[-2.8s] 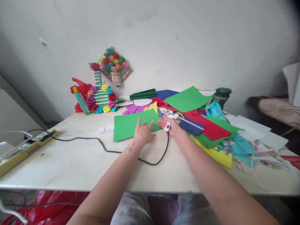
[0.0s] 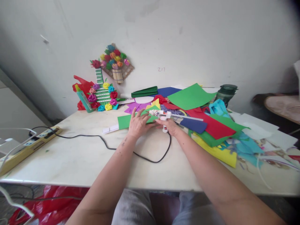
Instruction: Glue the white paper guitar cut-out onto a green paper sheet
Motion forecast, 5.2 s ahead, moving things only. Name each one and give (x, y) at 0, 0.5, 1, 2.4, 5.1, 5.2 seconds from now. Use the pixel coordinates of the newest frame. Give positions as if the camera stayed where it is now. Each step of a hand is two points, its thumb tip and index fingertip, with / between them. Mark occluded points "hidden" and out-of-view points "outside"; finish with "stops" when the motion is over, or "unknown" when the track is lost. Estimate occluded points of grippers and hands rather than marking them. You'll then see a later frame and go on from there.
green paper sheet: (136, 118) (144, 115) (146, 115) (145, 114) hidden (142, 118)
white paper guitar cut-out: (112, 129) (137, 136) stops
white corded hot glue gun: (162, 116) (168, 114) (170, 113) (168, 113) (170, 116) (169, 116)
left hand: (151, 122)/(150, 119) (99, 114)/(93, 111) unknown
right hand: (157, 121)/(155, 117) (161, 116)/(161, 114) (162, 116)/(162, 115) (161, 115)/(162, 112) (165, 119)/(167, 122) (164, 120)/(167, 123)

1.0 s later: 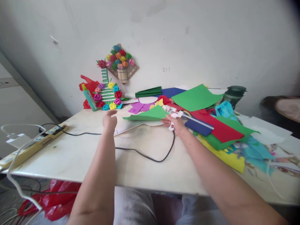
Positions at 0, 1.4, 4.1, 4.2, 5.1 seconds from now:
white corded hot glue gun: (174, 114) (172, 114) (174, 117) (173, 117) (168, 118)
right hand: (166, 116)/(166, 116) (166, 116)/(166, 113) (169, 120)/(171, 123) (168, 121)/(171, 124) (163, 121)/(165, 124)

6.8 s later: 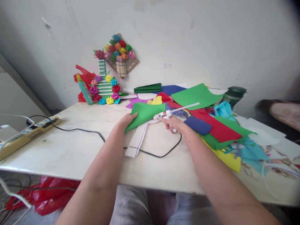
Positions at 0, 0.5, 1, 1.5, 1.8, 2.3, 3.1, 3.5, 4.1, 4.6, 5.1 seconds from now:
white corded hot glue gun: (165, 115) (167, 115) (167, 115) (169, 115) (169, 115) (170, 114) (171, 114) stops
right hand: (161, 119)/(166, 126) (162, 119)/(167, 125) (162, 119)/(168, 125) (163, 118)/(168, 123) (163, 118)/(168, 122) (164, 117)/(170, 123) (164, 117)/(169, 121) stops

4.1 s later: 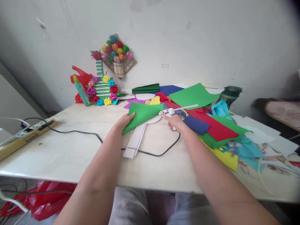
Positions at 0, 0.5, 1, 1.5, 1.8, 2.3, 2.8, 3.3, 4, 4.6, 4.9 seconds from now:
green paper sheet: (142, 114) (142, 114) (142, 114) (142, 114) (142, 114) (142, 114) (144, 115) (147, 120) (144, 122) stops
white corded hot glue gun: (169, 113) (171, 113) (170, 113) (169, 114) (168, 114) (170, 112) (175, 109) (176, 110) (180, 109) stops
left hand: (136, 112)/(135, 116) (136, 113)/(134, 116) (136, 113)/(134, 116) (136, 112)/(134, 116) (136, 113)/(134, 116) (136, 113)/(135, 116) (140, 114)/(138, 114) (148, 114)/(149, 113) (156, 125)/(155, 118) (156, 124)/(158, 114) (156, 124)/(159, 115)
right hand: (162, 116)/(167, 122) (165, 115)/(168, 120) (163, 115)/(167, 120) (163, 116)/(168, 121) (162, 117)/(167, 122) (165, 115)/(168, 120) (170, 110)/(169, 114) (169, 110)/(168, 113) (174, 108)/(172, 112) (177, 108)/(175, 112) (177, 108)/(175, 112)

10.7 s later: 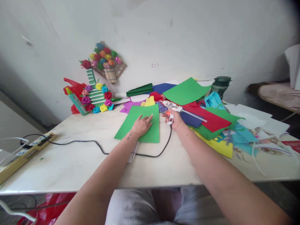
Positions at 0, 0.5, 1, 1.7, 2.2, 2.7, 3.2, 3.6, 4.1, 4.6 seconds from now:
left hand: (152, 123)/(153, 116) (148, 123)/(150, 116) (152, 125)/(153, 117) (149, 122)/(151, 116) (151, 124)/(152, 117) (152, 120)/(154, 117) (157, 121)/(158, 118) (156, 123)/(157, 121) (153, 126)/(153, 125) (160, 124)/(158, 117)

